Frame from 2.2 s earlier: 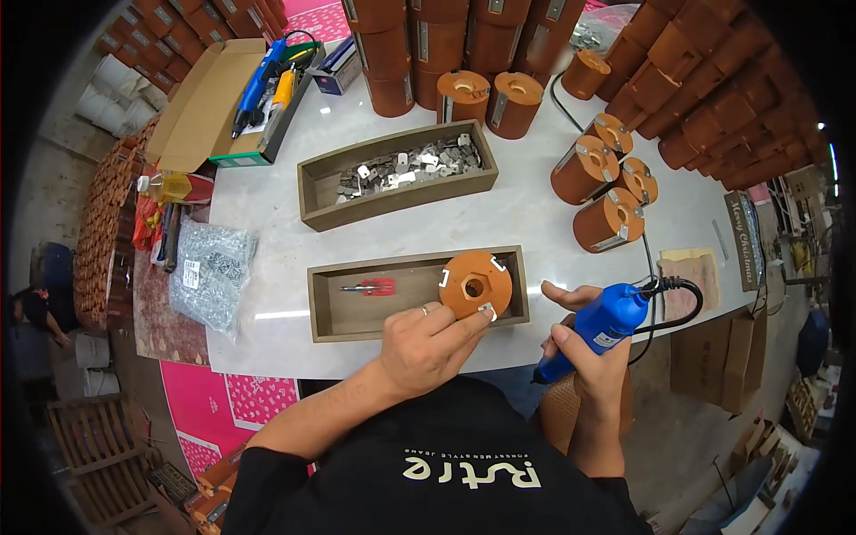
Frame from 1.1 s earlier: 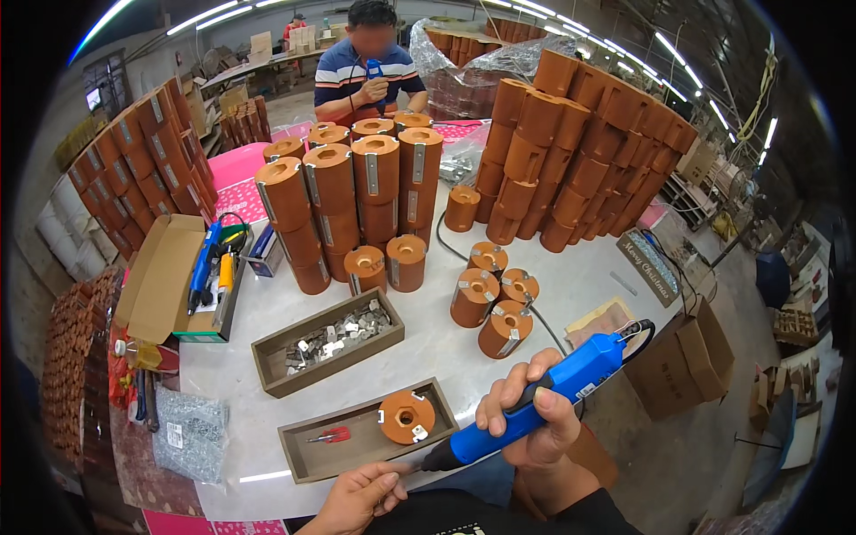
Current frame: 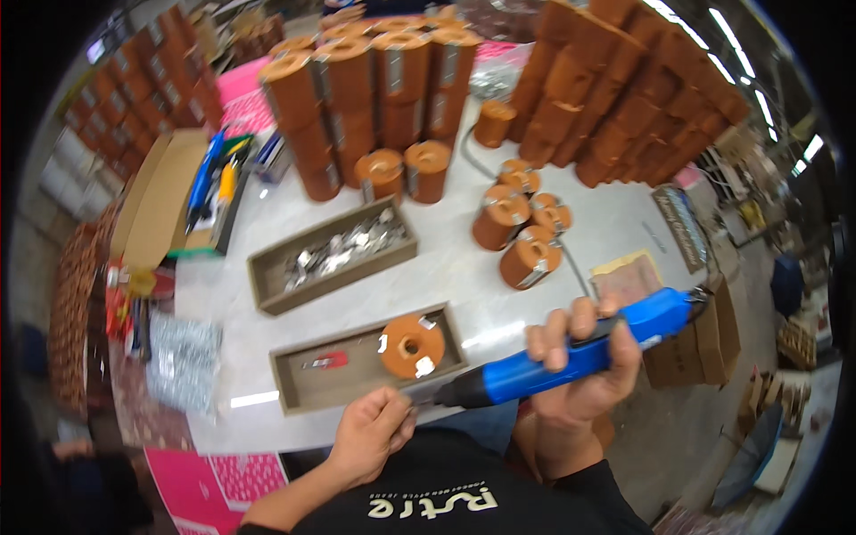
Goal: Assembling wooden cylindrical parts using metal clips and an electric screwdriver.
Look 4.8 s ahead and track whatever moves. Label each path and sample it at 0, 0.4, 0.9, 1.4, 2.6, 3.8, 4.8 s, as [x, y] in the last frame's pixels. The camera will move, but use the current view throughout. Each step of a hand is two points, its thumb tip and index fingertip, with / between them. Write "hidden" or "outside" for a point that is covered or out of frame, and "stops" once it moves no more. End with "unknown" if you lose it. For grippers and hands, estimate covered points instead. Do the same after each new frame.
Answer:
blue electric screwdriver: [575, 356] [552, 367] [545, 355] [552, 349] [526, 346] [491, 346] [470, 349]
left hand: [404, 398]/[407, 413] [413, 399]/[414, 418] [409, 389]/[412, 416] [405, 391]/[409, 386] [429, 380]/[432, 370] stops
right hand: [624, 332]/[610, 306] [635, 326]/[614, 305] [616, 313]/[596, 293] [627, 304]/[607, 283] [563, 341]/[570, 265] [503, 347]/[529, 260] [481, 348]/[480, 277]

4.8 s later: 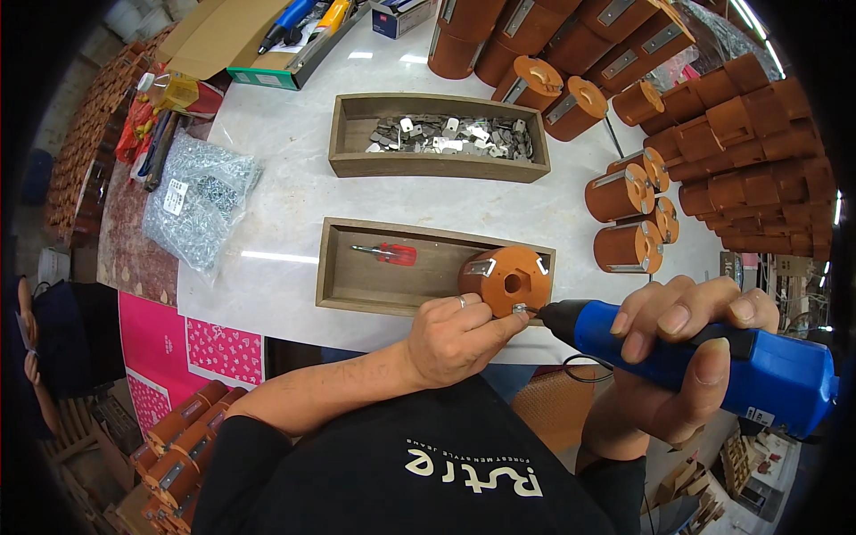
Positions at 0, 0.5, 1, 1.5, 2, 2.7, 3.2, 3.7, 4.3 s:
blue electric screwdriver: [695, 356] [689, 362] [677, 351] [686, 377] [643, 324] [585, 344] [678, 372] [654, 380] [647, 378]
brown wooden cylinder with center hole: [510, 282] [510, 282] [509, 282] [510, 281] [513, 280] [528, 290] stops
small metal clip: [519, 309] [520, 310] [520, 310] [519, 307] [512, 309] [547, 272] stops
left hand: [504, 328]/[520, 315] [506, 331]/[522, 318] [510, 328]/[522, 317] [506, 329]/[518, 315] [461, 291]/[505, 274] [521, 316]/[503, 285] [457, 346]/[466, 347] [449, 137]/[431, 130] [461, 112]/[449, 108]
right hand: [714, 363]/[741, 296] [689, 378]/[720, 300] [672, 368]/[702, 288] [624, 404]/[680, 317] [604, 319]/[622, 288] [555, 344]/[563, 314] [666, 365]/[686, 331] [665, 366]/[678, 337] [644, 364]/[658, 340]

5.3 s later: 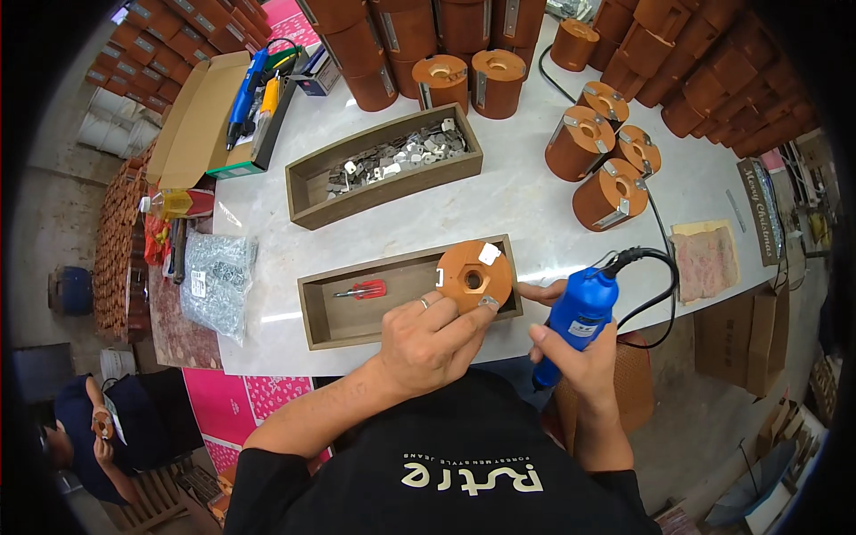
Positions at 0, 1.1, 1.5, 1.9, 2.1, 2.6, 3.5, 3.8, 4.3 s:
blue electric screwdriver: [575, 321] [539, 353] [545, 350] [649, 345] [648, 347] [644, 348] [657, 323] [672, 341] [644, 331]
left hand: [479, 325]/[488, 309] [485, 326]/[479, 299] [481, 324]/[480, 294] [443, 360]/[456, 364] [459, 358]/[464, 359] [445, 338]/[454, 329] [461, 327]/[473, 309] [479, 329]/[466, 303] [490, 320]/[482, 300]
right hand: [534, 331]/[541, 292] [505, 364]/[511, 319] [506, 359]/[513, 318] [669, 342]/[671, 288] [697, 339]/[693, 285] [730, 340]/[730, 283] [763, 312]/[754, 258] [760, 377]/[771, 301] [713, 389]/[745, 278]

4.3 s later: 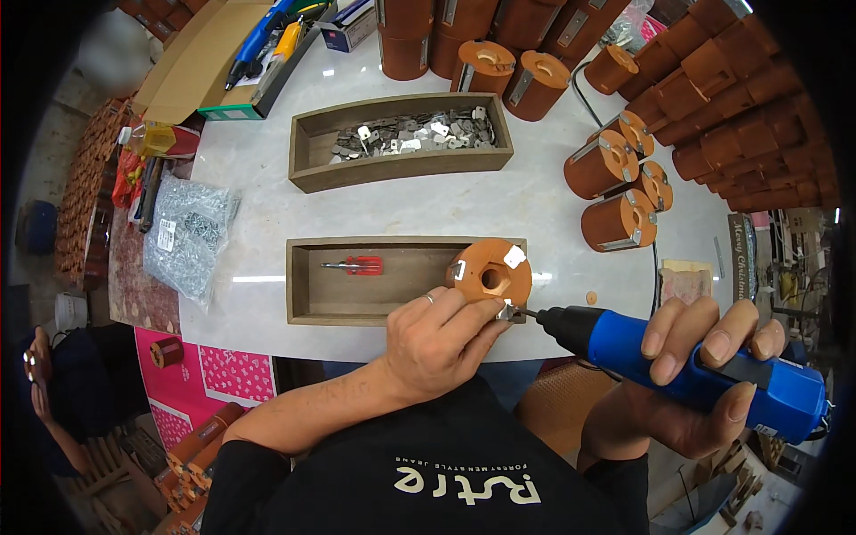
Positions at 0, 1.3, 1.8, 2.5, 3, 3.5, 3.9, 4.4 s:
blue electric screwdriver: [689, 365] [688, 340] [681, 322] [688, 321] [686, 319] [684, 340] [672, 340] [661, 345]
right hand: [742, 418]/[768, 337] [751, 374]/[766, 285] [758, 335]/[759, 260] [758, 330]/[762, 249] [753, 317]/[758, 231] [725, 348]/[742, 248] [697, 352]/[719, 245] [653, 360]/[691, 255]

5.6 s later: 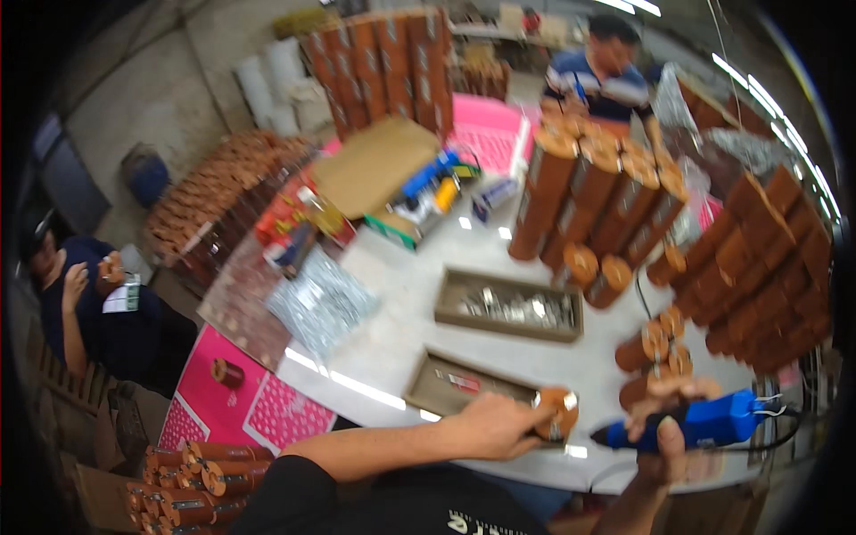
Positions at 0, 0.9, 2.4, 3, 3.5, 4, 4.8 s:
blue electric screwdriver: [685, 425] [598, 436] [593, 457] [587, 456] [593, 453] [599, 457] [591, 447]
small metal clip: [570, 400] hidden [538, 395] stops
left hand: [533, 439]/[547, 412] [563, 433]/[557, 409] [492, 312]/[491, 301] [480, 298]/[479, 294] [477, 300]/[464, 296] [521, 322]/[514, 322] [547, 441]/[543, 441]
right hand: [665, 425]/[692, 381] [569, 445]/[581, 434] [566, 454]/[576, 449] [563, 457]/[577, 440] [569, 455]/[583, 438] [574, 460]/[588, 441] [556, 449]/[574, 431]

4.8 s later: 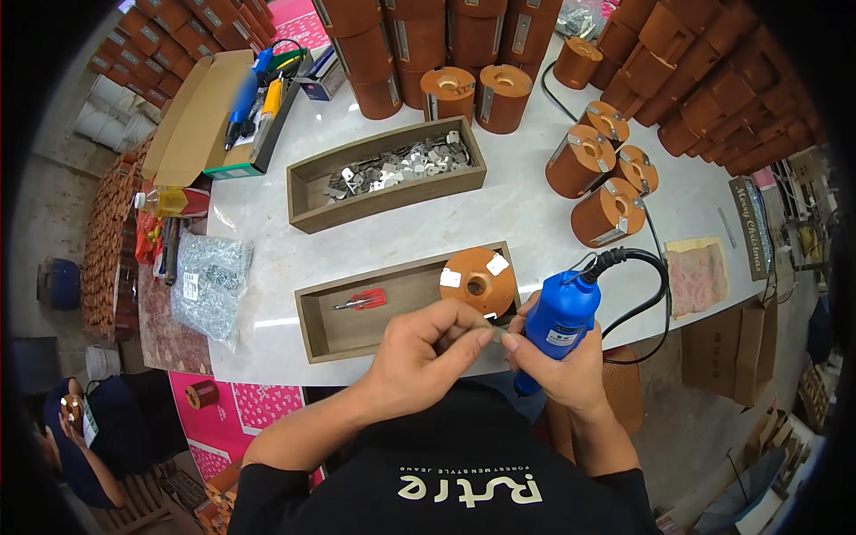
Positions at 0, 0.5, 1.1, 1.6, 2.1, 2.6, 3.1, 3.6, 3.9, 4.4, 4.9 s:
blue electric screwdriver: [555, 325] [538, 313] [589, 317] [662, 338] [661, 336] [677, 348] [665, 346] [647, 338] [645, 338] [643, 349] [637, 316]
small metal clip: [495, 333] [495, 316] [487, 313] stops
left hand: [487, 338]/[482, 338] [478, 333]/[487, 308] [473, 332]/[483, 297] [434, 371]/[447, 367] [448, 387]/[460, 386] [448, 367]/[447, 370] [456, 363]/[469, 362] [453, 362]/[465, 353] [471, 376]/[476, 375] [475, 387]/[478, 387] [486, 376]/[478, 371]
right hand: [506, 342]/[523, 308] [497, 326]/[511, 303] [547, 316]/[566, 294] [667, 338]/[672, 294] [645, 330]/[657, 292] [680, 340]/[685, 304] [694, 334]/[695, 296] [684, 322]/[679, 284] [693, 318]/[686, 285] [714, 327]/[699, 286] [699, 279]/[686, 255]

